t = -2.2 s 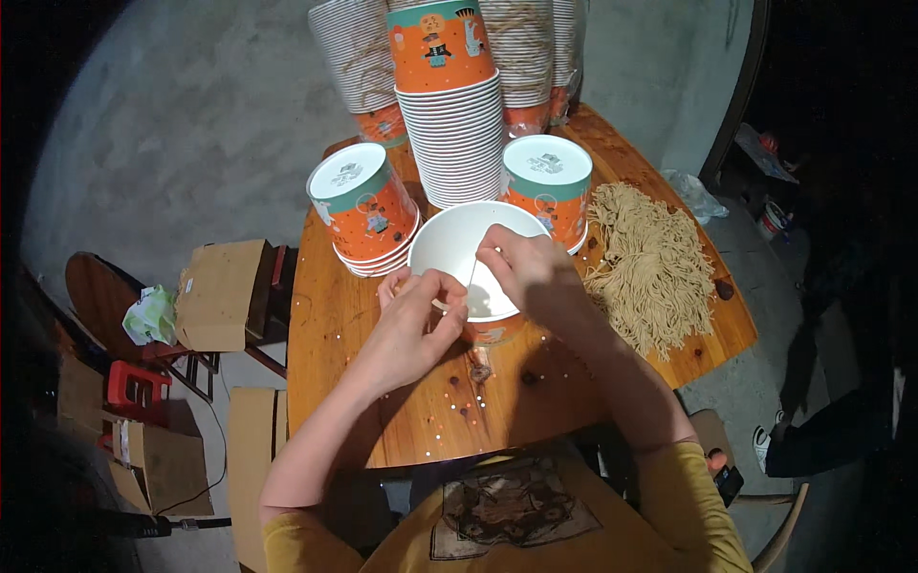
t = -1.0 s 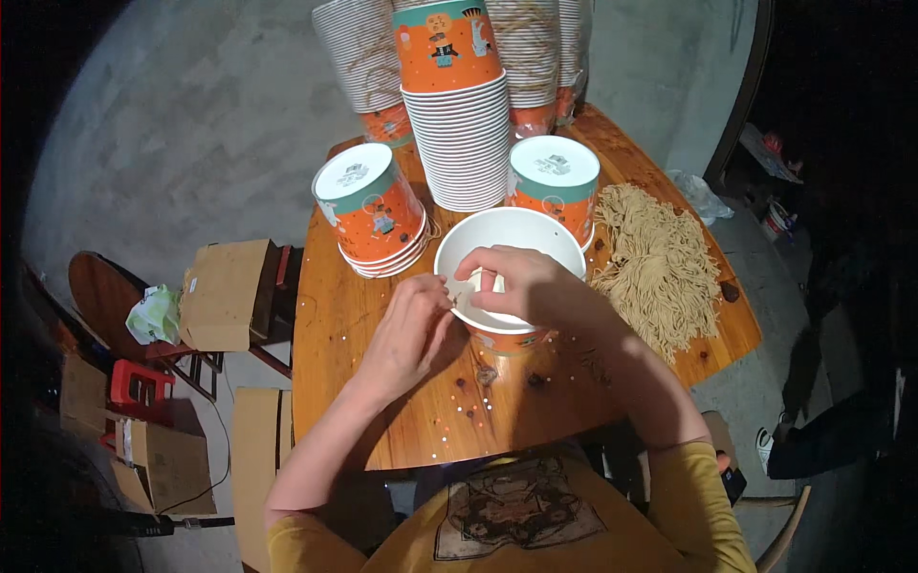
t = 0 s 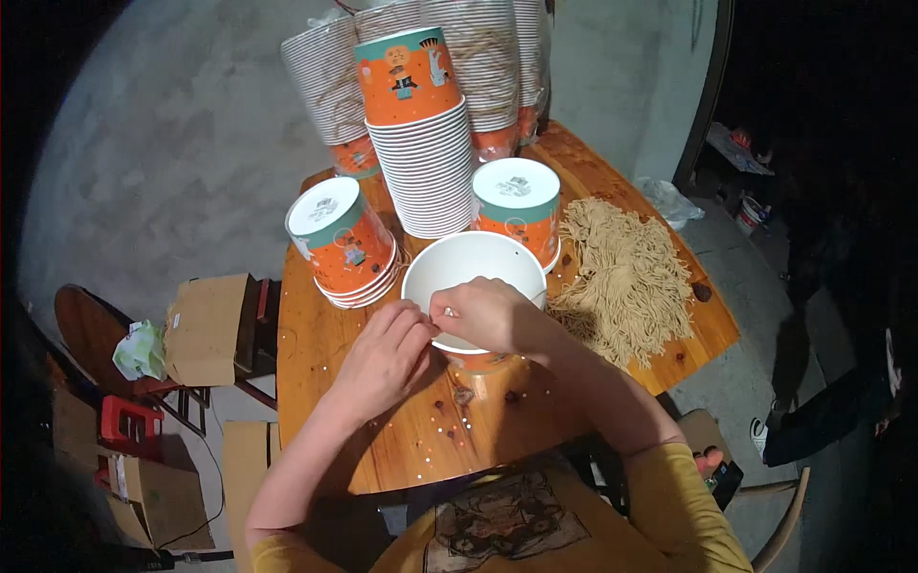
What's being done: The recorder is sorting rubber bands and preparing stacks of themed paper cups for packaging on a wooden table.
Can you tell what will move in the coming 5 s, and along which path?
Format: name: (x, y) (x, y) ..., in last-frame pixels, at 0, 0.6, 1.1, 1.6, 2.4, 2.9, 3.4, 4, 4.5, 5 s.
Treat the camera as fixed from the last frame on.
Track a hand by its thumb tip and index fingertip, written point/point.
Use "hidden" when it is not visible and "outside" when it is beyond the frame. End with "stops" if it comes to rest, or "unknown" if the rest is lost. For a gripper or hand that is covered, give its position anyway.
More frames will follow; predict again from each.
orange Halloween paper bucket: (475, 298) (482, 307) (457, 297) (442, 291) (437, 291) (437, 291) (437, 291) (439, 292) (427, 292) (426, 292)
piece of tan twine: (446, 314) (447, 307) (492, 238) (483, 244) (494, 284) (509, 278) (507, 268) (500, 286) stops
left hand: (423, 355)/(430, 332) (420, 360)/(423, 346) (382, 291)/(395, 282) (479, 344)/(479, 317) (540, 350)/(527, 324) (541, 340)/(548, 336) (533, 347)/(530, 346) (492, 289)/(492, 266) (479, 325)/(472, 306) (477, 324)/(477, 297)
right hand: (442, 318)/(443, 319) (455, 310)/(460, 311) (613, 224)/(587, 201) (596, 243)/(580, 226) (560, 280)/(542, 271) (566, 271)/(546, 263) (569, 275)/(563, 258) (519, 313)/(523, 311) (510, 322)/(516, 315) (504, 317)/(512, 312)

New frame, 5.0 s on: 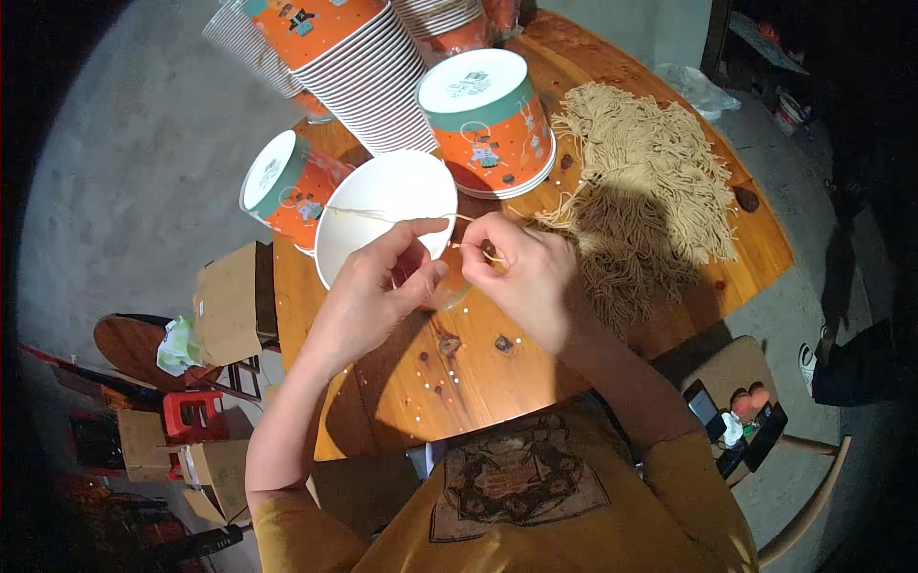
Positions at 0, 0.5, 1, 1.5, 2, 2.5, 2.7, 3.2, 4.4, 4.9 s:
orange Halloween paper bucket: (392, 231) (394, 231) (398, 227) (399, 230) (405, 226) (404, 228) (414, 224) (411, 238) stops
piece of tan twine: (452, 216) (452, 214) (447, 214) (455, 211) (449, 206) (453, 197) (456, 176) (435, 188) (410, 196) (409, 197)
left hand: (439, 266)/(439, 230) (439, 265)/(441, 231) (441, 246)/(451, 239) (432, 224)/(427, 233) (444, 225)/(446, 210) (451, 208)/(449, 214) (450, 201)/(449, 208) (459, 230)/(458, 237) (460, 239)/(463, 241) (467, 223)/(469, 224)
right hand: (474, 252)/(481, 245) (468, 250)/(477, 243) (464, 250)/(474, 243) (483, 247)/(485, 222) (468, 225)/(465, 209) (489, 224)/(488, 198) (511, 217)/(513, 194) (470, 224)/(484, 223) (457, 207)/(466, 199) (489, 230)/(488, 211)

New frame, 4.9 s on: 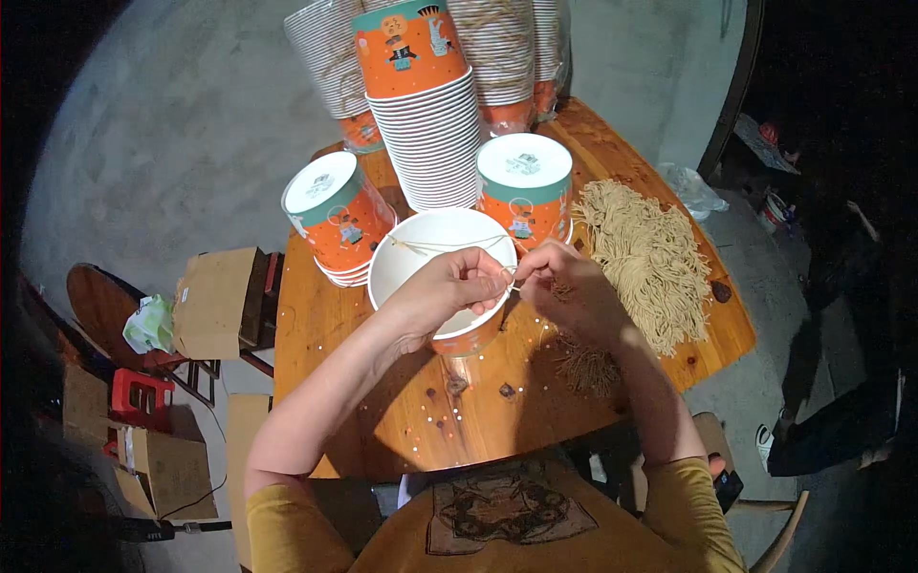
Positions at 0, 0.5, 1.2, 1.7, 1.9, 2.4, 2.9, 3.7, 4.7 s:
piece of tan twine: (462, 248) (469, 246) (453, 254) (453, 250) (434, 253) (460, 263) (432, 256) (453, 268) (429, 274)
left hand: (506, 281)/(503, 282) (497, 280)/(501, 277) (508, 276)/(510, 283) (512, 271)/(513, 282) (507, 273)/(512, 277) (500, 281)/(502, 268) (499, 290)/(495, 266) (483, 286)/(483, 270) (502, 283)/(494, 273)
right hand: (524, 290)/(527, 274) (529, 272)/(527, 266) (512, 255)/(514, 249) (525, 289)/(535, 274) (513, 303)/(525, 292) (523, 296)/(525, 289) (516, 289)/(516, 279) (515, 286)/(521, 283) (519, 289)/(525, 285)

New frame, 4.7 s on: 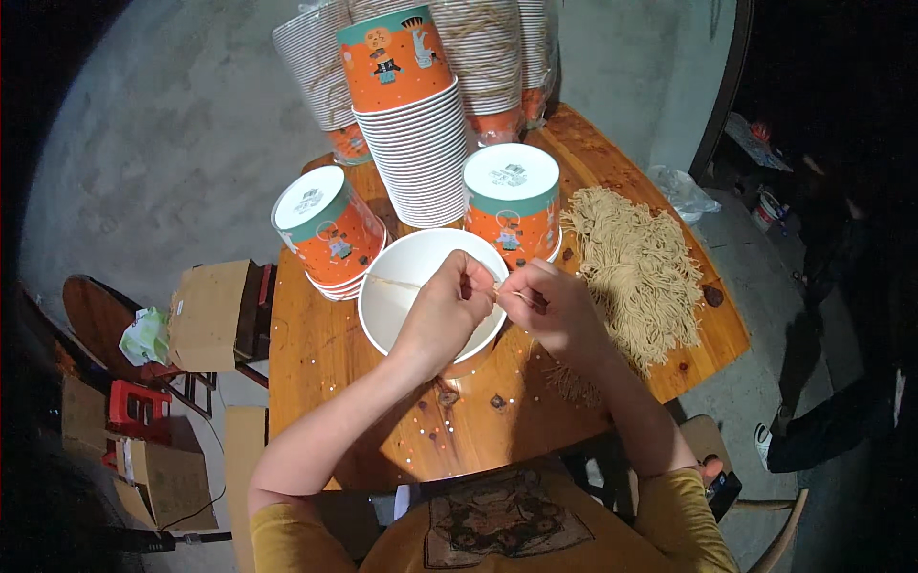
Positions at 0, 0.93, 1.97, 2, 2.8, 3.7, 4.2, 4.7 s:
left hand: (491, 295)/(483, 285) (501, 292)/(490, 262) (502, 298)/(491, 273) (502, 298)/(491, 273) (508, 312)/(494, 269) (497, 310)/(495, 305) (493, 306)/(494, 306) (495, 306)/(488, 304)
right hand: (507, 301)/(513, 297) (518, 292)/(521, 280) (528, 304)/(518, 294) (528, 305)/(518, 294) (522, 300)/(515, 303) (520, 303)/(518, 299) (528, 303)/(528, 299) (510, 312)/(522, 297)

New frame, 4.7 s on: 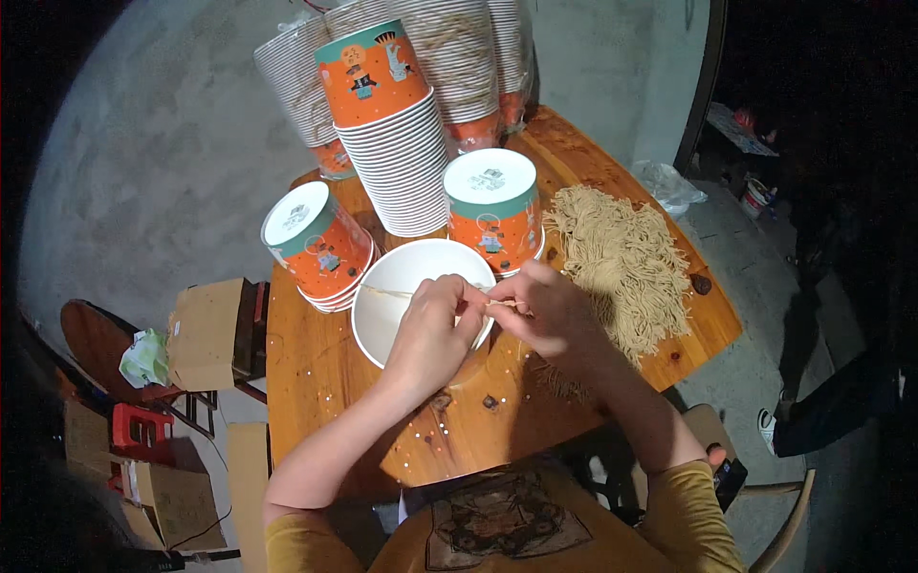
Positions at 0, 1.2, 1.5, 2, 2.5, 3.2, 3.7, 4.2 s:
orange Halloween paper bucket: (425, 311) (418, 310) (432, 318) (405, 324) (402, 323) (389, 344) (306, 266) (290, 203)
piece of tan twine: (410, 295) (451, 290) (446, 304) (409, 300) (417, 305) (415, 288) hidden hidden
left hand: (477, 309)/(470, 308) (465, 327)/(450, 321) (438, 392)/(429, 381) (417, 353)/(409, 356) (421, 385)/(405, 367) (367, 380)/(369, 371) (254, 219)/(262, 212) (287, 243)/(239, 206)
right hand: (492, 314)/(503, 298) (518, 317)/(516, 307) (464, 305)/(460, 297) (417, 311)/(419, 307) (422, 290)/(430, 286) (456, 236)/(440, 233) (353, 284)/(341, 198) (332, 137)/(338, 152)

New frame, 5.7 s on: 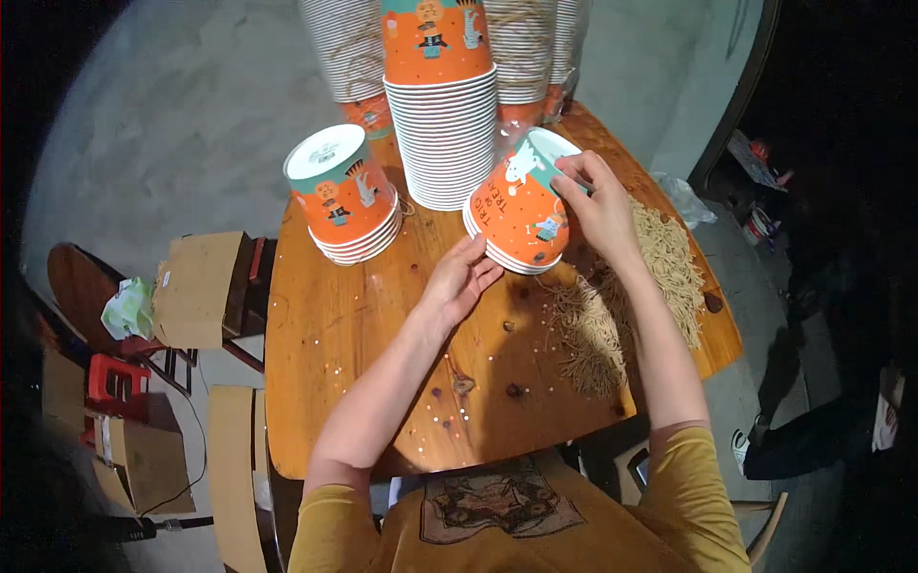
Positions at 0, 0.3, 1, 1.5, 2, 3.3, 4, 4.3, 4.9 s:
orange Halloween paper bucket: (528, 196) (544, 188) (586, 206) (454, 247) (424, 267) (440, 278) stops
short stack of orange paper buckets: (519, 218) (532, 214) (542, 196) stops
piece of tan twine: hidden hidden hidden (545, 278) (518, 282) (443, 380) (460, 417) (472, 430) (498, 357)
left hand: (479, 235)/(490, 232) (490, 229)/(501, 226) (472, 213)/(482, 216) (433, 281)/(430, 258) (432, 314)/(426, 279) (437, 378)/(430, 368) (331, 461)/(335, 476) (444, 433)/(440, 428) (426, 327)/(433, 310)
right hand: (558, 181)/(568, 174) (575, 181)/(586, 177) (702, 215)/(695, 216) (562, 254)/(562, 256) (524, 288)/(528, 286) (446, 384)/(448, 375) (353, 464)/(357, 457) (470, 418)/(472, 407) (473, 350)/(483, 347)

